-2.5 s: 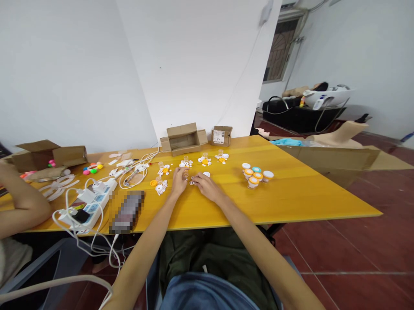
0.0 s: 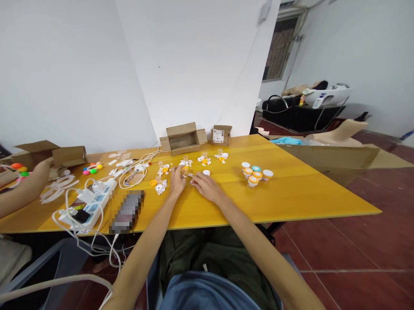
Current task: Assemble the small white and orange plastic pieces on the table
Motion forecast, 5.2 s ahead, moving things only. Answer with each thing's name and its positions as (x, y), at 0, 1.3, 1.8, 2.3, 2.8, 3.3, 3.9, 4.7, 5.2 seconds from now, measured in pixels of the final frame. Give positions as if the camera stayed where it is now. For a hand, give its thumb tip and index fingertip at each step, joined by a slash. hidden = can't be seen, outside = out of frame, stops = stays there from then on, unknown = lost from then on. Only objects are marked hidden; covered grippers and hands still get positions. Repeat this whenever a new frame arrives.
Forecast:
white round plastic cap: (206, 172) (204, 175) (203, 175) (197, 175) stops
left hand: (181, 179)/(184, 167) (190, 176)/(193, 176) (189, 175)/(191, 175) (198, 177)/(200, 174) (199, 176)/(200, 174) (199, 177)/(201, 177) (199, 178)/(200, 177) (196, 175)/(198, 174) (190, 170)/(192, 167)
right hand: (193, 184)/(191, 186) (205, 178)/(201, 173) (202, 178)/(199, 171) (197, 180)/(193, 171) (197, 180)/(193, 171) (197, 181)/(194, 172) stops

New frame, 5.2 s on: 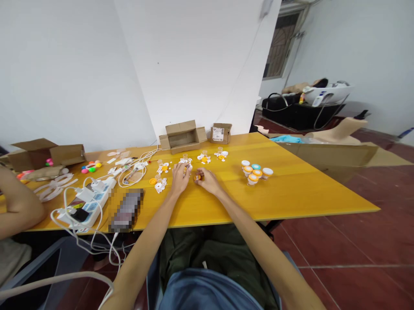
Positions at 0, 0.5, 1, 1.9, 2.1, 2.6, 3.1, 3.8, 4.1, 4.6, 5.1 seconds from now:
left hand: (189, 168)/(191, 166) (193, 176)/(195, 177) (193, 177)/(197, 175) (193, 177)/(194, 172) (188, 174)/(189, 166) (185, 176)/(188, 167) (184, 176)/(189, 166) (194, 176)/(197, 174) stops

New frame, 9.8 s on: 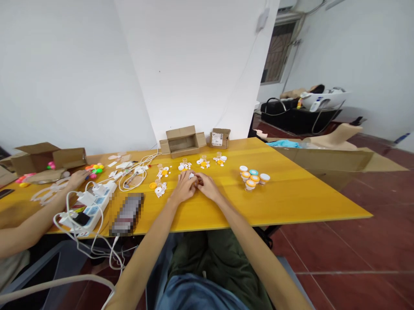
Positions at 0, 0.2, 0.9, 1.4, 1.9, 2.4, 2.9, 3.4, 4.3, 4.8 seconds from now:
left hand: (190, 187)/(198, 185) (190, 187)/(198, 185) (192, 183)/(195, 182) (193, 182)/(195, 182) (193, 183)/(195, 183) (192, 184)/(194, 184) (194, 183)/(195, 183) (193, 184)/(194, 184) (179, 173)/(181, 171) (174, 171)/(178, 170)
right hand: (197, 186)/(190, 177) (197, 185)/(190, 177) (196, 183)/(191, 178) (197, 184)/(190, 180) (198, 185)/(190, 181) (198, 184)/(190, 182) (198, 185)/(190, 182) (198, 183)/(191, 181) (194, 184)/(190, 183) (186, 190)/(183, 189)

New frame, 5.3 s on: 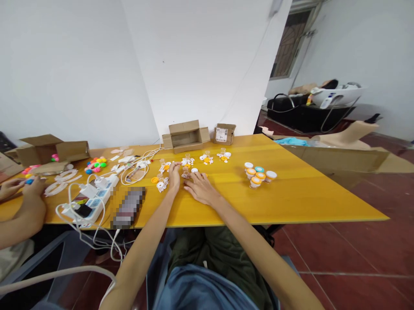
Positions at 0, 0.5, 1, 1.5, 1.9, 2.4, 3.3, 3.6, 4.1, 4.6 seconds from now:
left hand: (177, 167)/(182, 166) (179, 171)/(182, 167) (181, 176)/(182, 168) (180, 177)/(181, 167) (181, 176)/(181, 167) (179, 176)/(181, 168) (179, 174)/(181, 168) (180, 175)/(181, 169) (183, 174)/(183, 167) (184, 175)/(185, 168)
right hand: (183, 188)/(183, 186) (189, 181)/(187, 179) (189, 182)/(188, 179) (188, 183)/(186, 181) (191, 181)/(189, 177) (189, 182)/(187, 179) (188, 183)/(186, 178) (189, 182)/(187, 176) (190, 179)/(191, 176) (191, 179)/(190, 174)

